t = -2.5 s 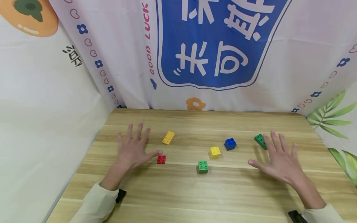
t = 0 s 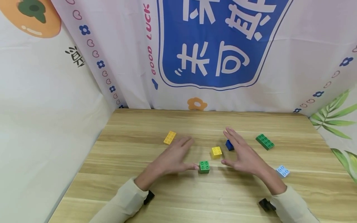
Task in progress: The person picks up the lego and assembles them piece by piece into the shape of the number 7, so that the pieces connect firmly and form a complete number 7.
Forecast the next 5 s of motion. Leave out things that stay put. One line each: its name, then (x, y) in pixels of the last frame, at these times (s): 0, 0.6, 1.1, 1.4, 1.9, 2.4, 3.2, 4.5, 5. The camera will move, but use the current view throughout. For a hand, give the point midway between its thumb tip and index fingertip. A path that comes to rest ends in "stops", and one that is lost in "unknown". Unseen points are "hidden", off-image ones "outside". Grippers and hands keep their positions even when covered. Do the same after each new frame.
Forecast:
green square lego brick: (204, 167) (204, 167) (204, 167) (204, 167) (205, 166) (204, 158) (205, 154) (205, 157) (205, 157)
yellow square lego brick: (216, 152) (216, 152) (216, 152) (216, 152) (216, 152) (217, 151) (215, 144) (206, 147) (206, 148)
left hand: (192, 153) (195, 161) (197, 165) (197, 166) (197, 166) (197, 158) (197, 154) stops
right hand: (218, 146) (214, 146) (212, 148) (212, 150) (212, 151) (212, 150) (212, 144) (202, 147) (202, 147)

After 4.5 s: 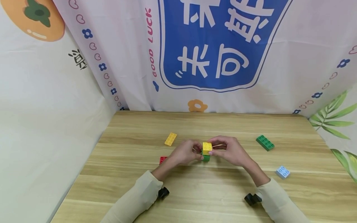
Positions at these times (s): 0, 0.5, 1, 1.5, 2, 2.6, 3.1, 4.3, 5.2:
right hand: (203, 148) (202, 148) (203, 149) (203, 150) (202, 150) (203, 151) (203, 151) (217, 141) (228, 143)

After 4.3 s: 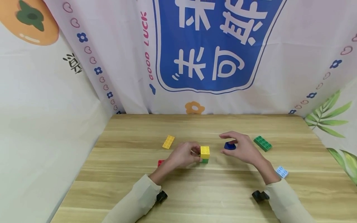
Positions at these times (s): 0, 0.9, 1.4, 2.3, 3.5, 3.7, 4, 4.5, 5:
dark blue square lego brick: (230, 146) (230, 147) (230, 147) (228, 145) (221, 141) (220, 140) (217, 140) (212, 141) (208, 142)
right hand: (215, 143) (226, 145) (225, 146) (224, 143) (217, 140) (215, 139) (213, 139) (208, 140) (204, 142)

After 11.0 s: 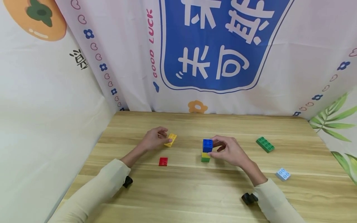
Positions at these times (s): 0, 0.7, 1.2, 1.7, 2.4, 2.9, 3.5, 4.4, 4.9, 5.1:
long yellow lego plate: (171, 140) (172, 139) (173, 140) (176, 134) (187, 134) (197, 136) (202, 139) stops
left hand: (165, 135) (167, 140) (167, 141) (170, 136) (181, 135) (191, 138) (196, 140) stops

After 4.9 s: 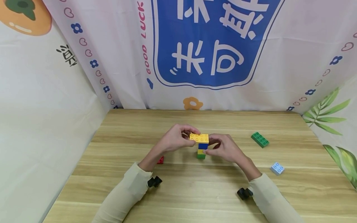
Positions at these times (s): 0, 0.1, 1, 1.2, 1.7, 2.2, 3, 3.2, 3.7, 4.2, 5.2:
left hand: (192, 140) (192, 140) (192, 140) (192, 140) (192, 140) (191, 140) (190, 140) (190, 140) (190, 140) (183, 139) (157, 153)
right hand: (198, 147) (198, 147) (199, 141) stops

